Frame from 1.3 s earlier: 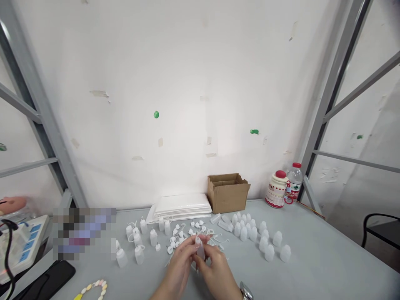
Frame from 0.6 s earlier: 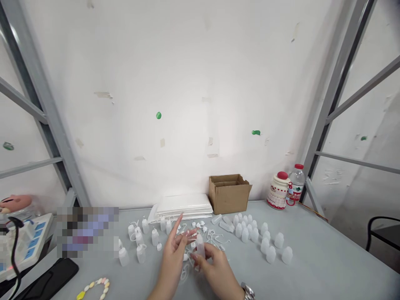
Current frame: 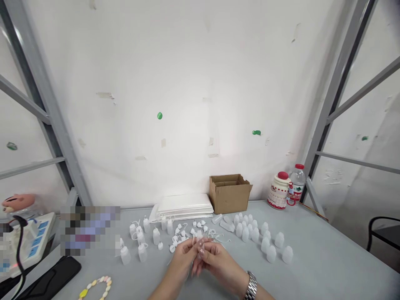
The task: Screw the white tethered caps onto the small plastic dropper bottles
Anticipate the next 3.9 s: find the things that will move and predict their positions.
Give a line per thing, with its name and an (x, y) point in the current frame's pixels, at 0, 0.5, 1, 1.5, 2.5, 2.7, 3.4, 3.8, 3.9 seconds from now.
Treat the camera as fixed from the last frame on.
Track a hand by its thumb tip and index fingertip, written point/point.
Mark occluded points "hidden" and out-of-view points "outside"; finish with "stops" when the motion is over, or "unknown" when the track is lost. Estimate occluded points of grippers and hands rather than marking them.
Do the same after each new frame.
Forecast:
small translucent dropper bottle: (199, 247) (182, 228) (189, 232) (202, 239) (194, 238) (196, 238) (198, 241) stops
white tethered cap: (196, 241) (181, 221) (188, 224) (204, 231) (193, 232) stops
left hand: (203, 237)/(210, 241) (186, 224)/(188, 225) (194, 230)/(194, 230) (206, 245)/(206, 241) (199, 234)/(198, 231) (199, 234)/(200, 226) (194, 234)/(200, 231) (192, 234)/(199, 224) (191, 233)/(199, 225)
right hand: (200, 245)/(195, 263) (211, 232)/(199, 227) (212, 231)/(205, 232) (211, 227)/(207, 228) (198, 248)/(193, 250) (200, 246)/(196, 249) (199, 247)/(197, 253) stops

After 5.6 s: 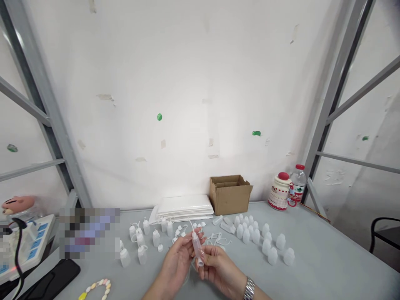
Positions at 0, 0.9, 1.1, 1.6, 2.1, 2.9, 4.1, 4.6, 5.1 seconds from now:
small translucent dropper bottle: (197, 245) (196, 246) (197, 242) (198, 241) (202, 240) (195, 240) (205, 250) stops
white tethered cap: (194, 235) (193, 236) (193, 236) (194, 234) (201, 231) (194, 230) (212, 244) stops
left hand: (191, 236)/(200, 228) (186, 230)/(196, 226) (186, 228)/(192, 227) (197, 237)/(200, 233) (200, 238)/(204, 233) (197, 236)/(195, 225) (208, 253)/(206, 255) (211, 255)/(210, 257) (203, 258)/(211, 258)
right hand: (198, 255)/(198, 260) (197, 253)/(196, 259) (197, 249)/(198, 255) (198, 248)/(197, 251) (199, 246)/(198, 249) (213, 230)/(212, 231) (212, 245)/(208, 238) (208, 240)/(212, 249) (209, 236)/(215, 251)

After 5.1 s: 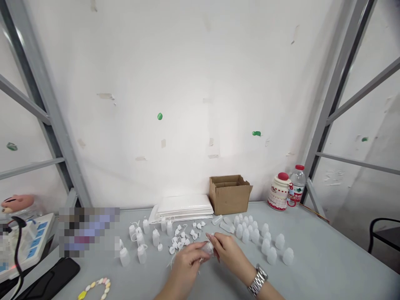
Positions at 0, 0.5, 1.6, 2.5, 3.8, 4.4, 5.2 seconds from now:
small translucent dropper bottle: (206, 249) (203, 247) (201, 245) (206, 250) (205, 247) (206, 249) (153, 258)
white tethered cap: (211, 246) (208, 242) (205, 237) (210, 243) (210, 241) (210, 243) (155, 247)
left hand: (203, 257)/(211, 257) (201, 254)/(210, 254) (205, 248)/(203, 238) (209, 256)/(209, 243) (208, 253)/(210, 240) (208, 254)/(211, 242) (221, 291)/(225, 267)
right hand: (208, 235)/(214, 250) (209, 239)/(210, 245) (217, 223)/(213, 223) (217, 224)/(214, 228) (214, 227)/(211, 238) (212, 230)/(210, 242) (151, 241)/(154, 246)

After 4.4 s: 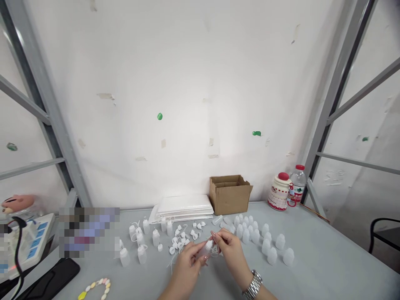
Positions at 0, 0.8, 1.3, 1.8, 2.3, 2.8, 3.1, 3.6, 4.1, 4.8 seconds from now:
small translucent dropper bottle: (206, 250) (153, 258) (129, 270) stops
white tethered cap: (210, 243) (155, 248) (127, 261) stops
small translucent dropper bottle: hidden (225, 228) (225, 228) (225, 228) (222, 227) (218, 225) (212, 228) (201, 237) (200, 239) (197, 241)
white tethered cap: hidden hidden hidden hidden hidden (194, 246) (190, 235) (192, 231) stops
left hand: (209, 255)/(211, 243) (221, 292)/(225, 268) unknown
right hand: (212, 231)/(210, 242) (150, 241)/(153, 247) (121, 260)/(131, 258) (169, 230)/(167, 225) (229, 228)/(223, 230) (218, 226)/(214, 218) (211, 226)/(212, 221) (202, 239)/(204, 236) (201, 240)/(202, 239) (196, 242)/(193, 246)

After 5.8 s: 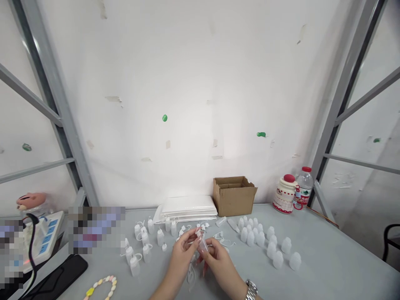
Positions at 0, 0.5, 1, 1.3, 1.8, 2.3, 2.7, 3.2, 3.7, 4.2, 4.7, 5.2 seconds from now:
left hand: (202, 236)/(201, 229) (197, 232)/(201, 232) (200, 236)/(202, 236) (198, 235)/(203, 235) (198, 235)/(203, 233) (197, 238)/(204, 232) (197, 239)/(205, 236) (197, 239)/(206, 233) (197, 238)/(206, 231) (198, 238)/(207, 233) (198, 239)/(206, 234) (199, 236)/(205, 236)
right hand: (199, 246)/(200, 248) (199, 247)/(201, 248) (200, 245)/(202, 247) (201, 247)/(202, 248) (201, 249)/(202, 249) (202, 250)/(202, 248) (202, 252)/(200, 246) (203, 251)/(200, 248) (202, 245)/(203, 253) (207, 241)/(206, 256) (207, 242)/(202, 254) (205, 245)/(200, 257)

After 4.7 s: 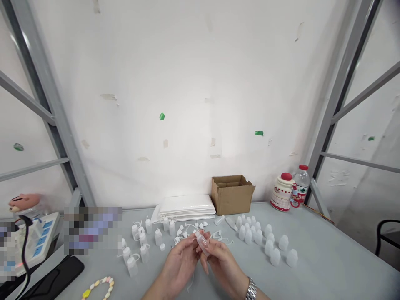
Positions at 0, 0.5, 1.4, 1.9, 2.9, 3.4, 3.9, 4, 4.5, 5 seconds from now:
small translucent dropper bottle: (202, 242) (200, 245) (204, 244) (204, 242) (178, 229) (197, 242) (201, 248) stops
white tethered cap: (198, 234) (196, 237) (197, 236) (197, 234) (178, 223) (199, 237) (205, 242) stops
left hand: (196, 238)/(204, 233) (197, 235)/(203, 235) (197, 236)/(202, 232) (187, 227)/(195, 226) (187, 228)/(191, 226) (203, 247)/(207, 252) (208, 255)/(212, 266) (207, 255)/(212, 266) (204, 254)/(209, 261) (203, 254)/(209, 260)
right hand: (205, 241)/(200, 253) (203, 244)/(198, 256) (202, 247)/(202, 246) (202, 245)/(202, 245) (200, 243)/(194, 240) (212, 225)/(212, 234) (208, 232)/(210, 241) (208, 232)/(208, 239) (206, 240)/(204, 244) (206, 240)/(204, 243)

